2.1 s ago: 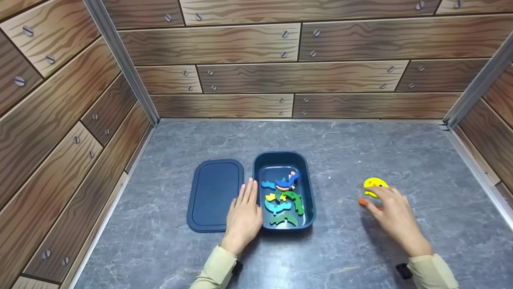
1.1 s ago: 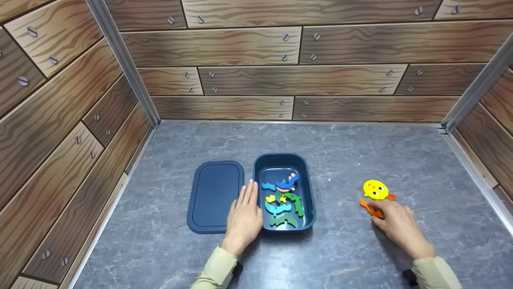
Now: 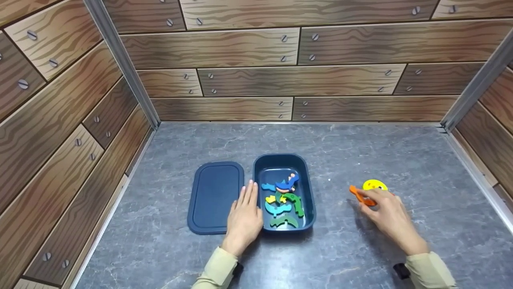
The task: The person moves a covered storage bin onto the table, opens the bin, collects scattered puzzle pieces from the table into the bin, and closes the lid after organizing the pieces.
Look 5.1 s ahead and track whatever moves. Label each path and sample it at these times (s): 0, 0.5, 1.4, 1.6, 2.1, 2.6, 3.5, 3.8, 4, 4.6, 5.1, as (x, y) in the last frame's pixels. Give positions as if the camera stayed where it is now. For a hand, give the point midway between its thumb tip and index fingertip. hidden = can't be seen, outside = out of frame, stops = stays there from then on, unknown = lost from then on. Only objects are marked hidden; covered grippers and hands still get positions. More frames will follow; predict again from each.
orange wooden puzzle piece: (361, 197) (350, 183) (320, 169) (315, 168) (297, 168) (286, 171) (265, 203) stops
right hand: (362, 200) (353, 188) (325, 176) (319, 176) (303, 176) (293, 179) (288, 181) (299, 178) (308, 178) (335, 177) (354, 176)

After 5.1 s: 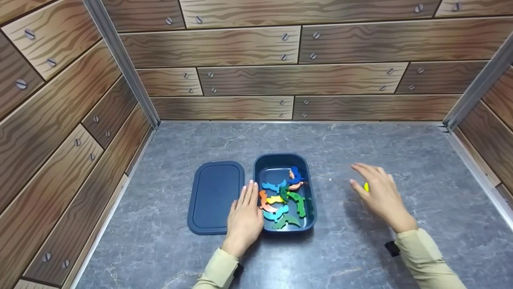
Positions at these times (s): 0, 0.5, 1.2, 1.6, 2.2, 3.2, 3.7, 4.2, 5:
yellow chick toy: (367, 188) (367, 188) (374, 189) (374, 190) (372, 191) (373, 189) (367, 187) (360, 183) (350, 178)
right hand: (355, 177) (372, 180) (371, 191) (372, 191) (372, 192) (371, 191) (365, 187) (358, 184) (348, 179)

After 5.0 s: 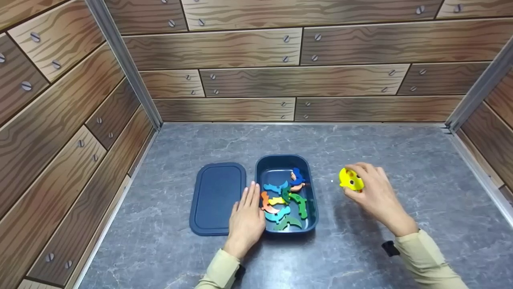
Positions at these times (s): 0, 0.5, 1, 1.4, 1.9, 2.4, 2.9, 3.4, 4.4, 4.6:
yellow chick toy: (351, 179) (346, 177) (340, 175) (333, 175) (323, 172) (311, 171) (302, 174) (297, 174) (282, 181) (280, 183)
right hand: (350, 181) (345, 178) (339, 177) (332, 177) (323, 175) (311, 175) (301, 178) (297, 177) (283, 185) (281, 186)

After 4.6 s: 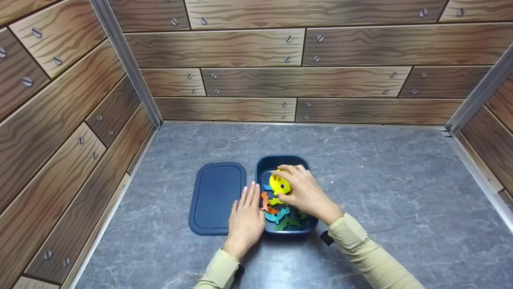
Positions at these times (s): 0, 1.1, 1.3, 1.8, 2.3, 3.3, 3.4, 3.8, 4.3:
yellow chick toy: (281, 183) (271, 196) stops
left hand: (268, 198) (267, 198) (268, 197) (254, 194) (237, 193) (211, 207) (211, 208) (208, 210) (204, 208)
right hand: (281, 186) (276, 190) (271, 194) (254, 206) (239, 214) (243, 220) stops

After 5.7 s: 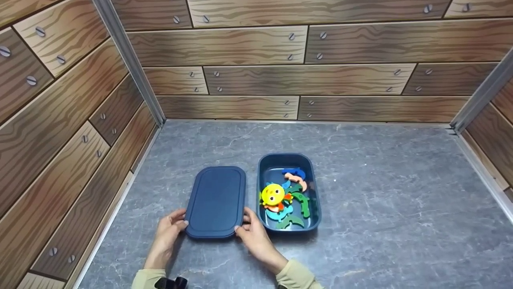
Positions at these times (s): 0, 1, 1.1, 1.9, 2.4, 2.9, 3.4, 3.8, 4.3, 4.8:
blue bin lid: (216, 201) (211, 197) (211, 197) (221, 187) (233, 186) (244, 184) (254, 184) (263, 185) (273, 186) (281, 187)
left hand: (196, 218) (191, 216) (190, 216) (201, 208) (212, 206) (221, 204) (231, 204) (240, 205) (250, 205) (258, 206)
right hand: (249, 218) (244, 215) (245, 215) (257, 206) (269, 204) (279, 202) (291, 201) (299, 202) (307, 204) (315, 206)

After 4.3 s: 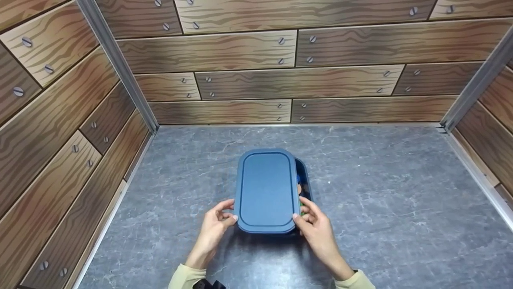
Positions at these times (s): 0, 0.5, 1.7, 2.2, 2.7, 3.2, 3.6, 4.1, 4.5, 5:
blue bin lid: (267, 190) (275, 191) (282, 194) stops
left hand: (245, 210) (253, 211) (261, 214) (261, 213) (261, 213) (261, 213) (256, 207) (282, 205) stops
right hand: (302, 207) (310, 209) (317, 210) (317, 210) (318, 210) (318, 211) (317, 201) (294, 199) (293, 203) unknown

